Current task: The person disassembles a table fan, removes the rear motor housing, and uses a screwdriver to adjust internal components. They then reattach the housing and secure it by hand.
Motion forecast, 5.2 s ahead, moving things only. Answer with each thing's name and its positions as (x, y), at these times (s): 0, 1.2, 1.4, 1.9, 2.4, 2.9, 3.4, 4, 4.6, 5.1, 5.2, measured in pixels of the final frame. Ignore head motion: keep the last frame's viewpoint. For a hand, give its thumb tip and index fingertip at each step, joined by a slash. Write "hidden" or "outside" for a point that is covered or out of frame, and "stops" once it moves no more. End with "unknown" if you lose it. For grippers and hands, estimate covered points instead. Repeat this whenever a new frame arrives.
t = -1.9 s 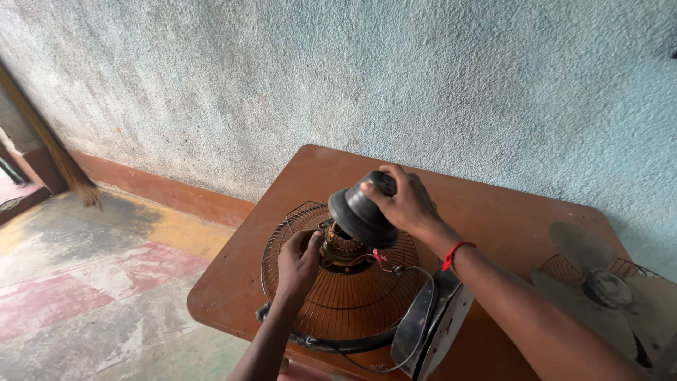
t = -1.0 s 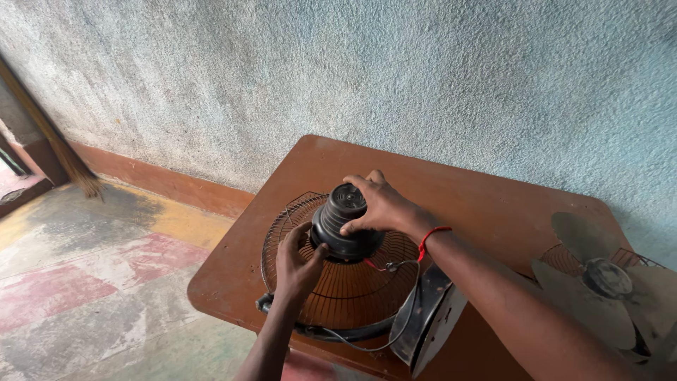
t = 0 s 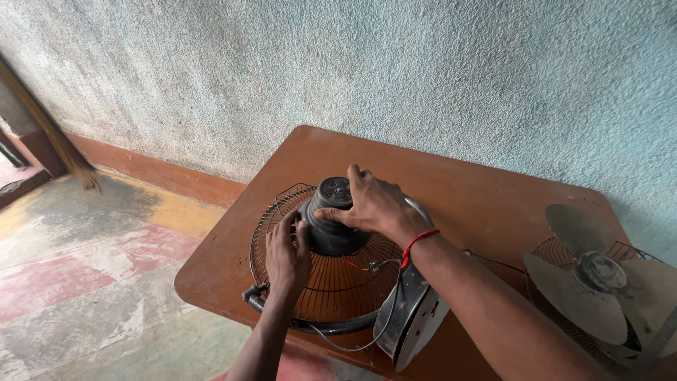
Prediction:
left hand: (304, 224)/(294, 211) (333, 239)/(292, 209) (327, 243)/(293, 210) (340, 260)/(290, 208) (341, 254)/(294, 209) (337, 250)/(292, 208) (327, 239)/(290, 209) (331, 248)/(322, 246) (335, 255)/(330, 249) (336, 245)/(297, 211) (338, 245)/(298, 206)
right hand: (318, 218)/(355, 179) (323, 213)/(340, 175) (328, 215)/(341, 179) (318, 216)/(337, 170) (313, 210)/(343, 175) (325, 214)/(327, 178) (312, 209)/(338, 174) (312, 205)/(342, 177) (311, 208)/(340, 173) (324, 213)/(344, 183) (326, 214)/(343, 183)

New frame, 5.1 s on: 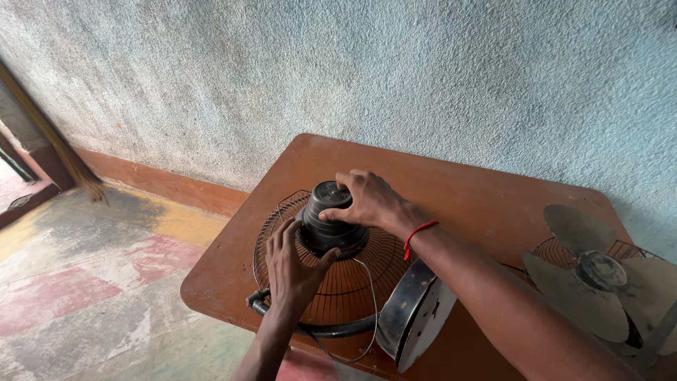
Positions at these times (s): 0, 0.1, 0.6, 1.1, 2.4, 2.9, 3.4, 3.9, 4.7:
left hand: (336, 253)/(297, 220) (338, 254)/(297, 216) (339, 245)/(311, 205) (335, 250)/(320, 206) (329, 252)/(318, 199) (326, 248)/(327, 202) (338, 173)/(334, 188) (354, 183)/(344, 187) (358, 191)/(341, 189)
right hand: (323, 222)/(343, 192) (325, 223)/(342, 192) (334, 228)/(338, 190) (336, 232)/(333, 195) (331, 231)/(332, 196) (330, 231)/(332, 191) (336, 237)/(338, 198) (357, 250)/(355, 198) (361, 254)/(354, 206)

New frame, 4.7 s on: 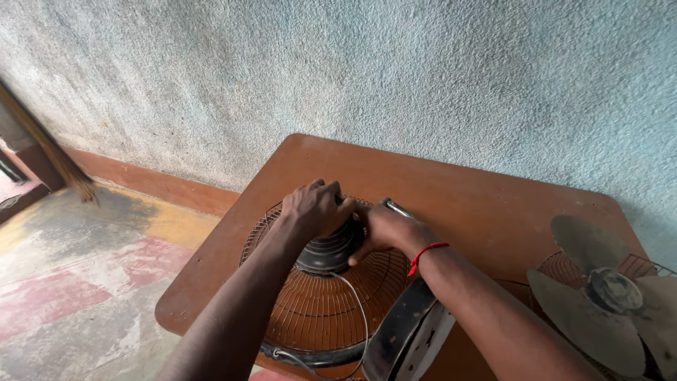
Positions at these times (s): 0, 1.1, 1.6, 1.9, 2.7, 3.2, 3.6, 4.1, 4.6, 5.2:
black plastic motor housing: (329, 237) (326, 222) (322, 209) (335, 200) (338, 209) (341, 207) (336, 207) (346, 224) (367, 234) (366, 230)
left hand: (353, 199)/(335, 195) (287, 204)/(313, 203) (311, 199)/(319, 200) (337, 202)/(336, 207) (336, 201)/(337, 208) (341, 207)/(340, 211) (323, 196)/(329, 205) (331, 219)/(334, 215) (350, 220)/(354, 214) (348, 215)/(350, 213)
right hand: (356, 265)/(350, 212) (338, 254)/(329, 181) (369, 235)/(369, 195) (381, 205)/(377, 209) (385, 221)/(386, 214) (388, 220)/(383, 221) (429, 214)/(427, 200) outside outside outside

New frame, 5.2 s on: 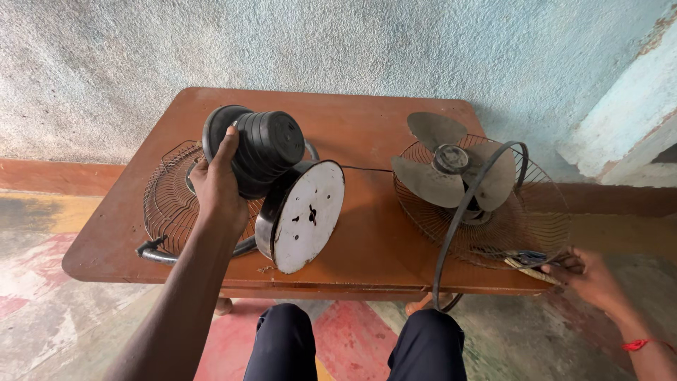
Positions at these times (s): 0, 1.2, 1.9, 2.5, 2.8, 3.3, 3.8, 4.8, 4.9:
black plastic motor housing: (253, 148) (238, 146) (222, 175) (233, 192) (242, 194) (234, 191) stops
purple-handled screwdriver: (532, 258) hidden (343, 133) (268, 161) (269, 165) (272, 163) (274, 163) hidden hidden
left hand: (229, 134)/(237, 137) (206, 132)/(220, 137) (183, 163)/(202, 167) (180, 176)/(209, 189) (201, 184)/(193, 183) (257, 213)/(214, 159) stops

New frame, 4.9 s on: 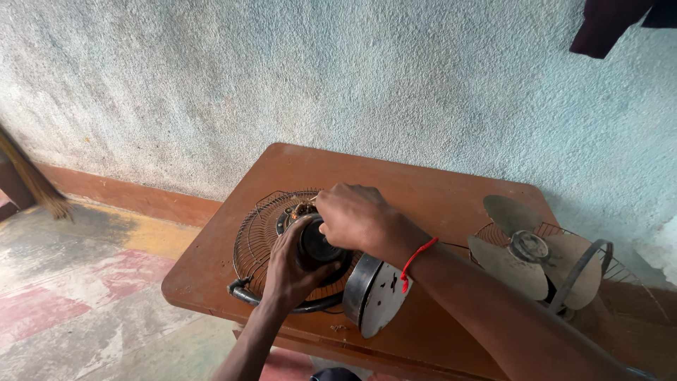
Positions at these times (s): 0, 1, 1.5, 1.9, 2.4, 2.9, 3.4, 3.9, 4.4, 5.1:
purple-handled screwdriver: hidden (334, 232) (331, 234) (335, 238) (331, 241) (356, 231) (344, 235) (339, 238) (335, 238) hidden
right hand: (330, 228)/(342, 223) (331, 221)/(354, 231) (337, 234)/(342, 232) (347, 239)/(354, 239) (342, 228)/(341, 231) (354, 240)/(354, 232) (348, 237)/(349, 236) (344, 239)/(348, 238) (348, 236)/(350, 236) (338, 232)/(342, 235)

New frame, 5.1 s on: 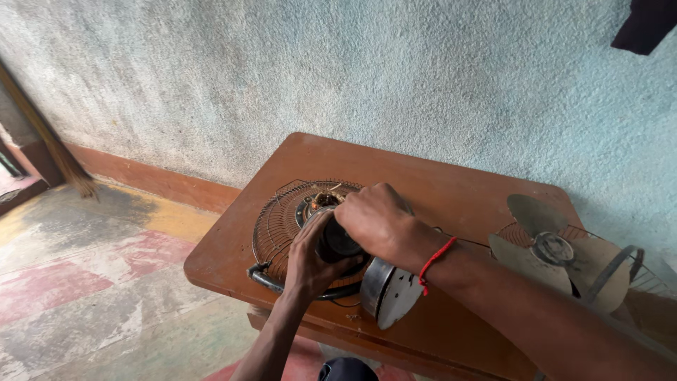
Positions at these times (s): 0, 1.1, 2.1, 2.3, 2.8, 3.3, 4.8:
purple-handled screwdriver: hidden hidden (352, 230) (359, 231) (359, 230) hidden (374, 229)
right hand: (361, 222)/(365, 225) (357, 230)/(359, 234) (371, 232)/(372, 230) (363, 245)/(364, 233) (363, 235)/(363, 229) (367, 229)/(367, 232) (376, 234)/(374, 232)

